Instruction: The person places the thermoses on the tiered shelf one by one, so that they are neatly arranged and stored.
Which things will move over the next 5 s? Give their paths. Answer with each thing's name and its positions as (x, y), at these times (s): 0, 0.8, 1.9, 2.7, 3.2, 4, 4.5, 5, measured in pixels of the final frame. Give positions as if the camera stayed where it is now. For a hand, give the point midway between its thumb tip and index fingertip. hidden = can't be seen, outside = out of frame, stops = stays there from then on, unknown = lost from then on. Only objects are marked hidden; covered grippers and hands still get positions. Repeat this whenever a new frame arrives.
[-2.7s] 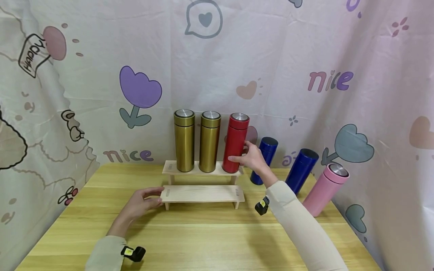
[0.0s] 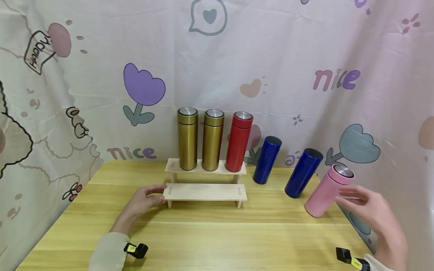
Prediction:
pink thermos: (329, 191) (329, 191) (329, 191) (329, 191) (329, 191) (316, 185) (295, 180) (278, 177)

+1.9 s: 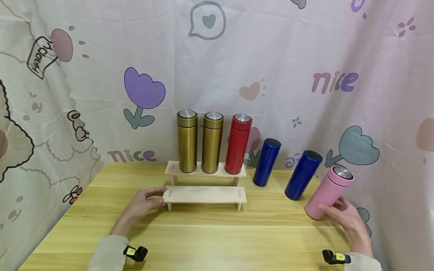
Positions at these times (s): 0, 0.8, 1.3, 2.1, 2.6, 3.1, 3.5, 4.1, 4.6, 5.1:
pink thermos: (328, 193) (328, 193) (328, 193) (315, 186) (294, 182) (277, 179) (267, 177) (247, 171) (235, 170) (227, 170)
right hand: (325, 201) (323, 200) (324, 199) (309, 193) (286, 190) (270, 187) (260, 185) (241, 179) (227, 178) (219, 178)

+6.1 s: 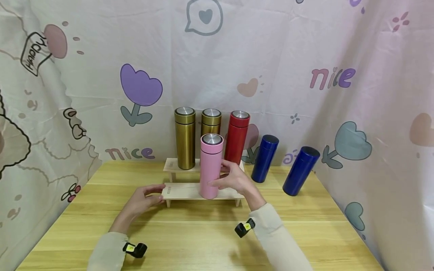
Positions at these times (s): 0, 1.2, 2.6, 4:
pink thermos: (210, 166) (196, 168) (183, 168) (182, 168)
right hand: (203, 175) (190, 176) (176, 176) (176, 174)

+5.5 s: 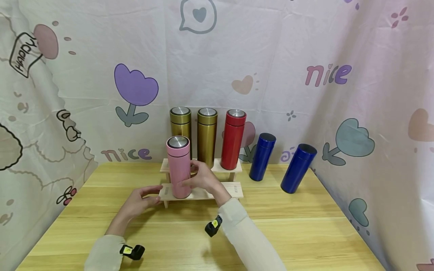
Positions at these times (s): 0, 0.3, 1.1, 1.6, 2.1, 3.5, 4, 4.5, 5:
right hand: (174, 175) (174, 175) (181, 176) (207, 175) (233, 172) (261, 169) (258, 168) (257, 167) (254, 167)

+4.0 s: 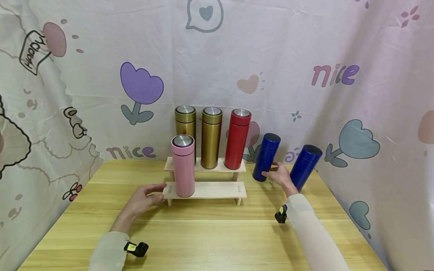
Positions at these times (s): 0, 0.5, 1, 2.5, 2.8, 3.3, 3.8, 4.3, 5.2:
blue thermos: (266, 157) (266, 157) (266, 157) (266, 159) (266, 159) (266, 157) (264, 158) (261, 158) (256, 161)
right hand: (262, 169) (261, 168) (258, 168) (258, 168) (258, 169) (258, 167) (257, 168) (254, 169) (249, 174)

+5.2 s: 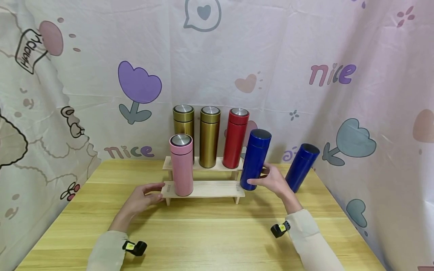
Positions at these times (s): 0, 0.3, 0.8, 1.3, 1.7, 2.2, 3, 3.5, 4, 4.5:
blue thermos: (254, 160) (251, 160) (245, 162) (239, 162) (232, 164) (223, 165) (214, 165) (211, 166) stops
right hand: (247, 173) (243, 174) (238, 175) (231, 175) (224, 178) (215, 178) (206, 178) (203, 178) stops

